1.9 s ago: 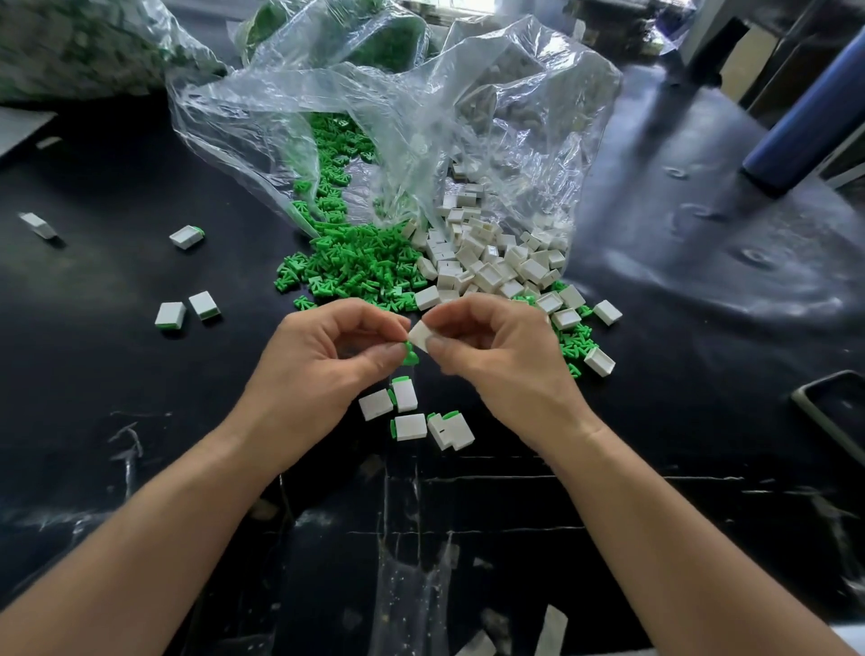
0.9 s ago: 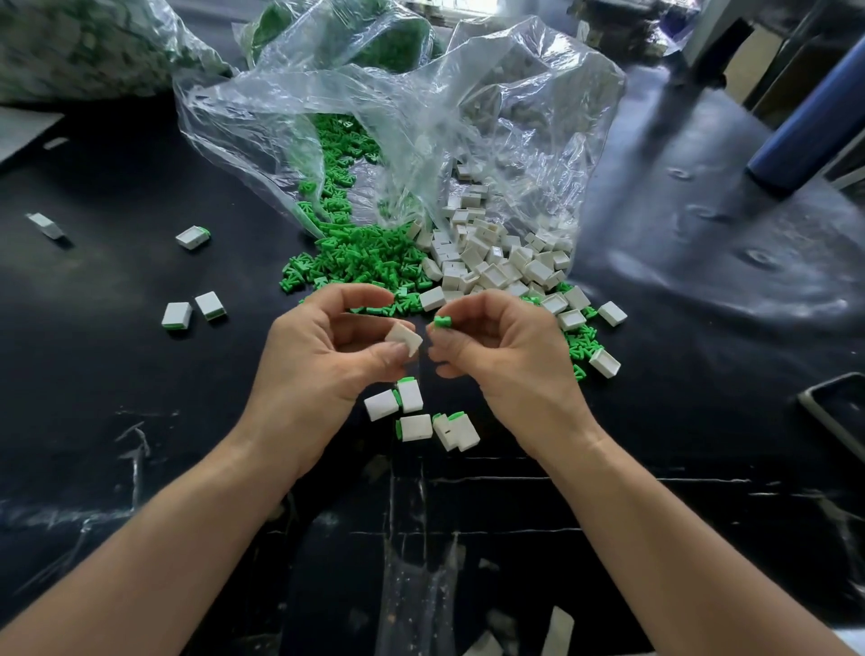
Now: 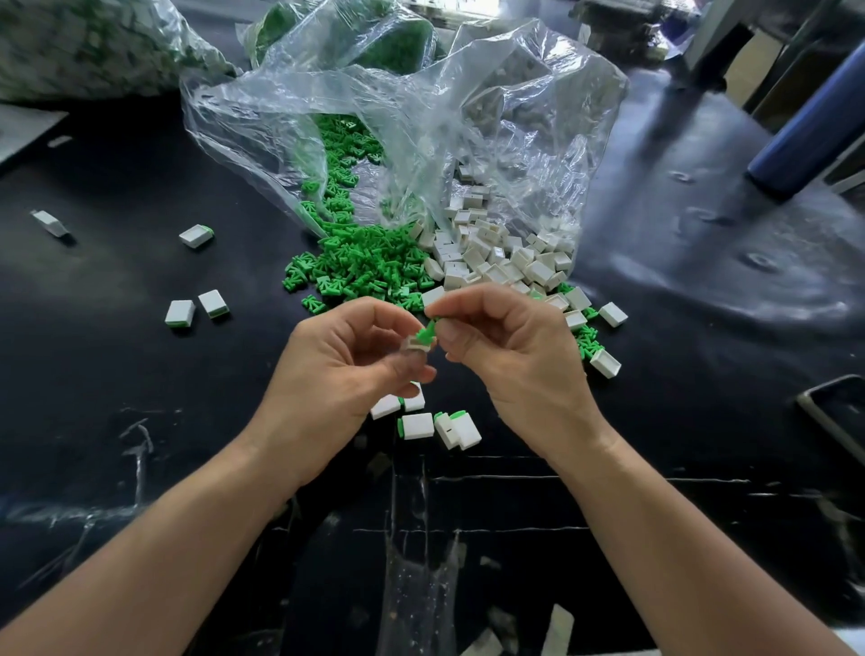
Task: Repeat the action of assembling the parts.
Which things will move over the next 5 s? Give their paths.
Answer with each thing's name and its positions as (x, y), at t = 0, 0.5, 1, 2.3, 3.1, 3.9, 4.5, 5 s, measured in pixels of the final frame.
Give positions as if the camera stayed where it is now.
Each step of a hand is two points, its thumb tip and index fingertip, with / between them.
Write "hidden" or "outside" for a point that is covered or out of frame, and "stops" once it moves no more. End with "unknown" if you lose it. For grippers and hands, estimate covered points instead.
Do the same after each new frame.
white plastic housing: (416, 345) (417, 355) (416, 368) hidden hidden (432, 367) hidden hidden
green plastic clip: (427, 333) (427, 349) (428, 346) hidden (438, 351) (434, 356) hidden hidden
left hand: (431, 359)/(429, 339) (436, 365)/(444, 350) (427, 351)/(439, 350) (442, 360)/(455, 317) (444, 367)/(457, 337) (423, 369)/(452, 356) (448, 392)/(458, 359) (437, 369)/(458, 346)
right hand: (427, 326)/(421, 309) (427, 338)/(415, 330) (435, 335)/(412, 322) (418, 323)/(393, 382) (422, 333)/(409, 376) (425, 334)/(371, 363) (417, 355)/(397, 392) (401, 343)/(388, 366)

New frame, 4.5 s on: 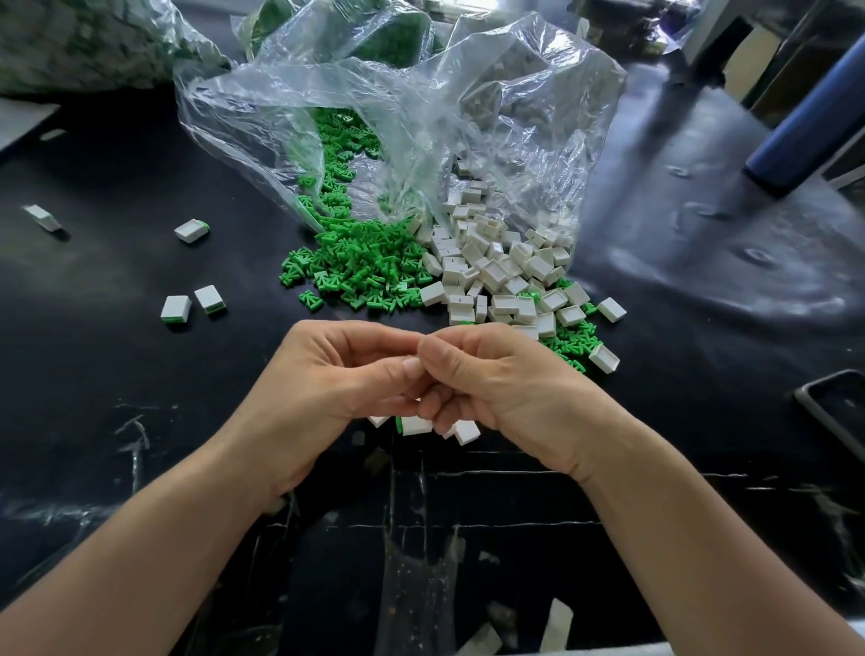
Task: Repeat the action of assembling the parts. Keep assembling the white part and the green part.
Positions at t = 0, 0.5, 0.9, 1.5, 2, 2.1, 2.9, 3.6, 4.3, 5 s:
white plastic housing: hidden hidden hidden hidden (433, 350) (433, 348) (446, 374) (441, 402) stops
green plastic clip: hidden hidden hidden hidden (431, 329) (431, 327) (430, 375) (429, 415) stops
green plastic clip: hidden hidden hidden hidden (311, 299) (311, 299) (312, 302) (313, 304) (331, 329) (339, 343)
left hand: (447, 387)/(457, 353) (436, 363)/(457, 341) (433, 366)/(454, 336) (439, 366)/(459, 334) (427, 351)/(456, 319) (426, 348)/(455, 323) (332, 292)/(332, 291) (333, 314)/(330, 289) (328, 331)/(336, 294) (330, 341)/(354, 322)
right hand: (416, 349)/(396, 387) (400, 338)/(387, 361) (396, 337)/(375, 353) (409, 325)/(376, 354) (428, 306)/(415, 364) (428, 304)/(412, 363) (411, 387)/(426, 375) (447, 337)/(452, 344) (476, 318)/(478, 292) (473, 328)/(472, 304)

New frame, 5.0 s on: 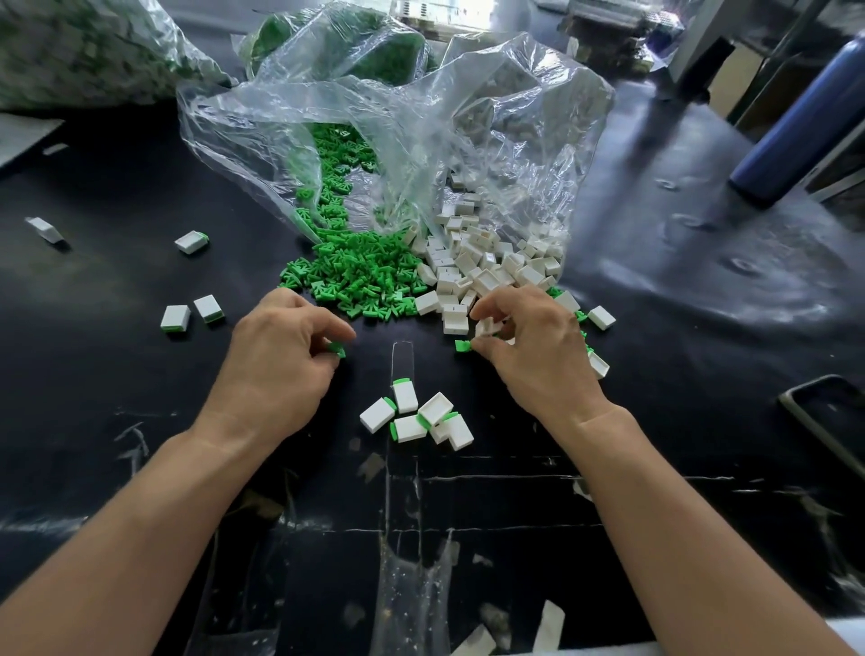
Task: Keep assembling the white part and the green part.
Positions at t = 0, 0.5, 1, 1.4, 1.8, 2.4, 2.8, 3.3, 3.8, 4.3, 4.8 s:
white plastic housing: (488, 327) (429, 340) (414, 341) (401, 342) (405, 339) (411, 344) (412, 352) (409, 370) (399, 360) (405, 368) hidden
green plastic clip: (337, 350) (430, 360) (417, 340) (427, 327) (427, 331) (429, 332) (421, 342) (416, 360) (398, 332) (404, 335) (421, 339)
left hand: (328, 349)/(351, 330) (425, 380)/(432, 360) (404, 351)/(422, 347) (404, 354)/(406, 312) (410, 359)/(416, 329) (424, 363)/(424, 341) (426, 364)/(427, 351) (419, 379)/(424, 372) (410, 346)/(417, 341) (416, 359)/(423, 355) (434, 359)/(433, 340)
right hand: (467, 336)/(466, 313) (407, 360)/(424, 331) (402, 349)/(400, 323) (422, 327)/(423, 315) (422, 328)/(419, 313) (424, 330)/(420, 319) (422, 335)/(410, 320) (419, 351)/(410, 346) (401, 369)/(384, 302) (399, 380)/(394, 318) (432, 305)/(400, 355)

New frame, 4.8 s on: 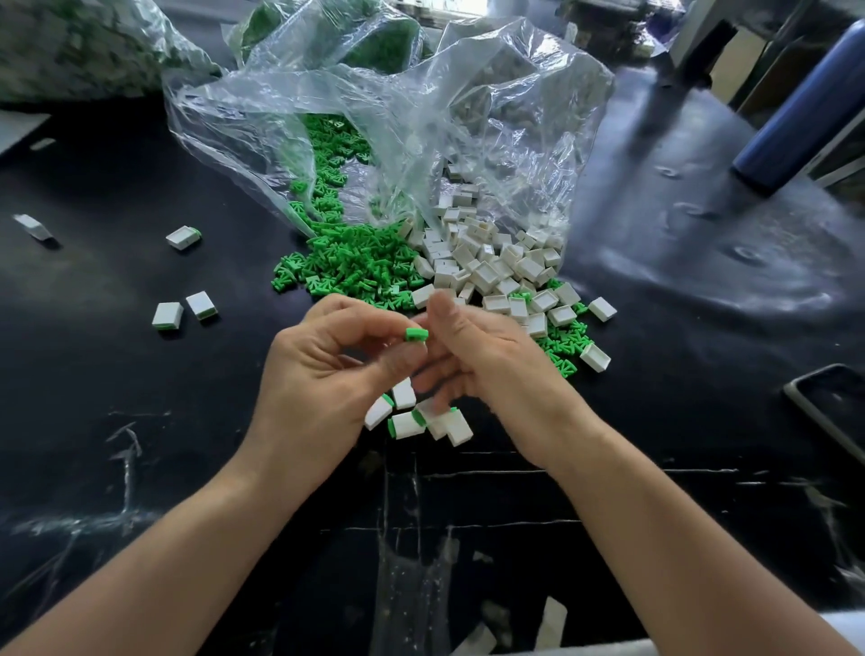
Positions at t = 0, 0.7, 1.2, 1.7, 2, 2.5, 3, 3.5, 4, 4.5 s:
left hand: (430, 355)/(429, 334) (434, 354)/(443, 316) (429, 346)/(439, 317) (442, 351)/(438, 323) (431, 349)/(447, 322) (426, 359)/(444, 334) (409, 350)/(435, 344) (412, 357)/(449, 350) (414, 354)/(447, 337) (409, 362)/(437, 341)
right hand: (427, 299)/(397, 350) (424, 305)/(410, 394) (403, 311)/(400, 369) (419, 312)/(410, 397) (409, 317)/(402, 377) (425, 310)/(396, 386) (419, 319)/(395, 400) (407, 321)/(370, 385) (403, 325)/(348, 341) (395, 326)/(346, 339)

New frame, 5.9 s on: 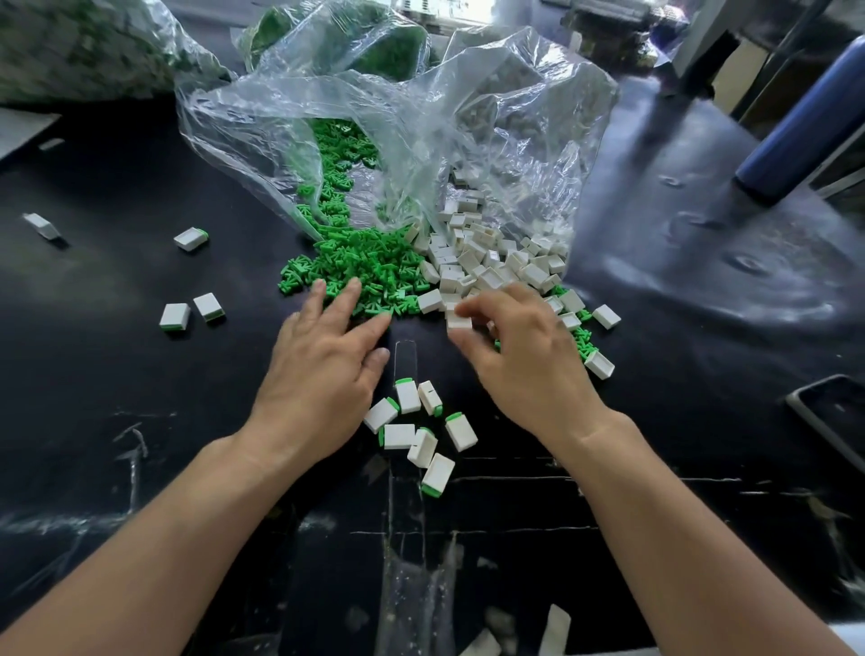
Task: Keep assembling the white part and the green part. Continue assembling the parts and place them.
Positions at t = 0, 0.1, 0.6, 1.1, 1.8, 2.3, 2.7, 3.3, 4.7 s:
white plastic housing: hidden hidden hidden (480, 299) (447, 323) (429, 336) (412, 349) (415, 339) (424, 344)
green plastic clip: hidden hidden (391, 331) (387, 347) hidden hidden (419, 330) (445, 320) (451, 327)
left hand: (383, 337)/(388, 288) (389, 344)/(394, 297) (364, 356)/(382, 328) (391, 355)/(389, 318) (424, 356)/(427, 339) (425, 355)/(431, 345) (409, 337)/(422, 331) (421, 359)/(429, 330) (433, 359)/(425, 344)
right hand: (446, 322)/(449, 303) (457, 310)/(454, 277) (464, 316)/(461, 306) (476, 309)/(470, 273) (441, 329)/(427, 295) (403, 358)/(410, 320) (421, 337)/(414, 307) (443, 326)/(424, 298) (440, 322)/(444, 309)

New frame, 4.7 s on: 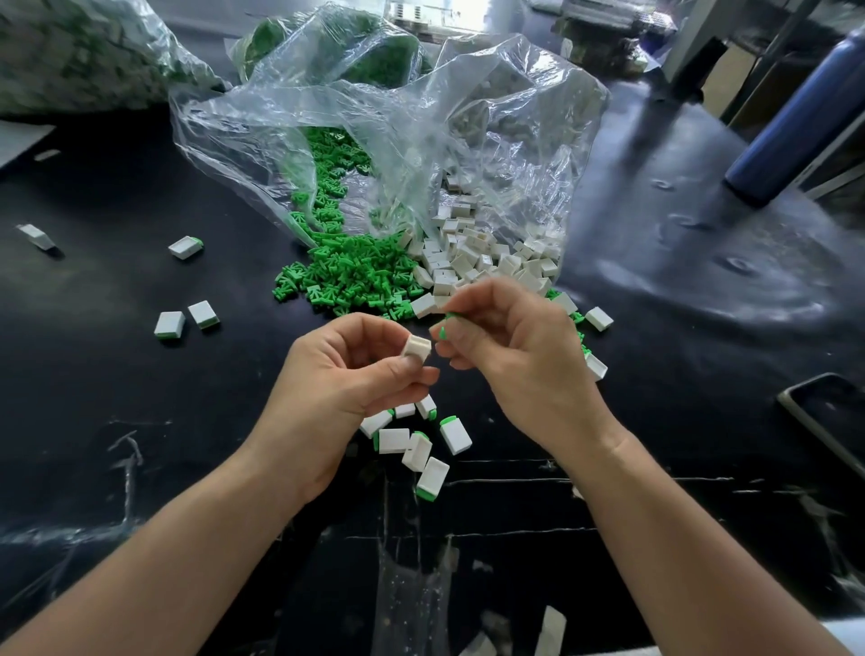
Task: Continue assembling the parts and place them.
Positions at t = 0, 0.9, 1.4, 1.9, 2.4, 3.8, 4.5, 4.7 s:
white plastic housing: (416, 349) (419, 357) (410, 352) (410, 371) hidden hidden (429, 364) (424, 369)
green plastic clip: (443, 331) (426, 348) (414, 338) (403, 332) (416, 346) hidden (426, 349) (421, 354)
left hand: (426, 363)/(419, 348) (433, 367)/(437, 355) (429, 359)/(428, 354) (419, 350)/(436, 332) (431, 351)/(440, 316) (427, 350)/(448, 341) (415, 365)/(442, 345) (410, 368)/(436, 356)
right hand: (433, 326)/(436, 313) (415, 330)/(419, 324) (417, 336)/(406, 326) (416, 338)/(394, 315) (412, 327)/(387, 390) (411, 321)/(400, 398) (429, 311)/(385, 391) (425, 313)/(389, 407)

